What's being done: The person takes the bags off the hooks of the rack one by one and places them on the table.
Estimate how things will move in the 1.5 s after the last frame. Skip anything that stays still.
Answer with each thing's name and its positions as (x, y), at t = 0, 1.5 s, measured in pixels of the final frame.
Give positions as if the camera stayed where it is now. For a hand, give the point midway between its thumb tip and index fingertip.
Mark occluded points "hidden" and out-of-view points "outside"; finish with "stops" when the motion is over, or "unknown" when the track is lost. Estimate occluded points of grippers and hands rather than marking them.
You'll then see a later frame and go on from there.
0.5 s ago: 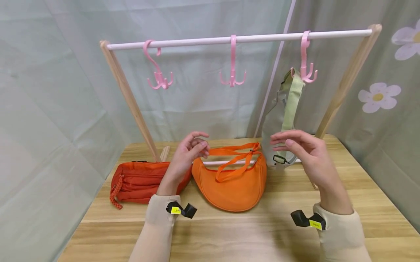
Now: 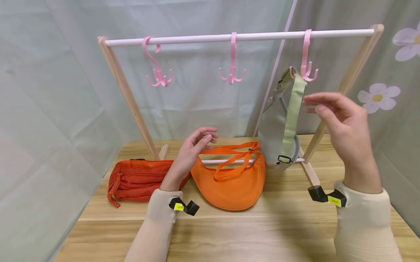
left hand: (207, 134) (232, 120)
right hand: (308, 103) (296, 30)

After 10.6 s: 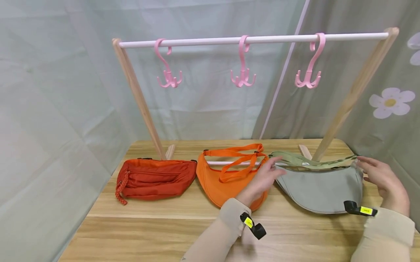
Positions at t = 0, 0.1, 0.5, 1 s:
left hand: (278, 164) (278, 162) (267, 153) (246, 138)

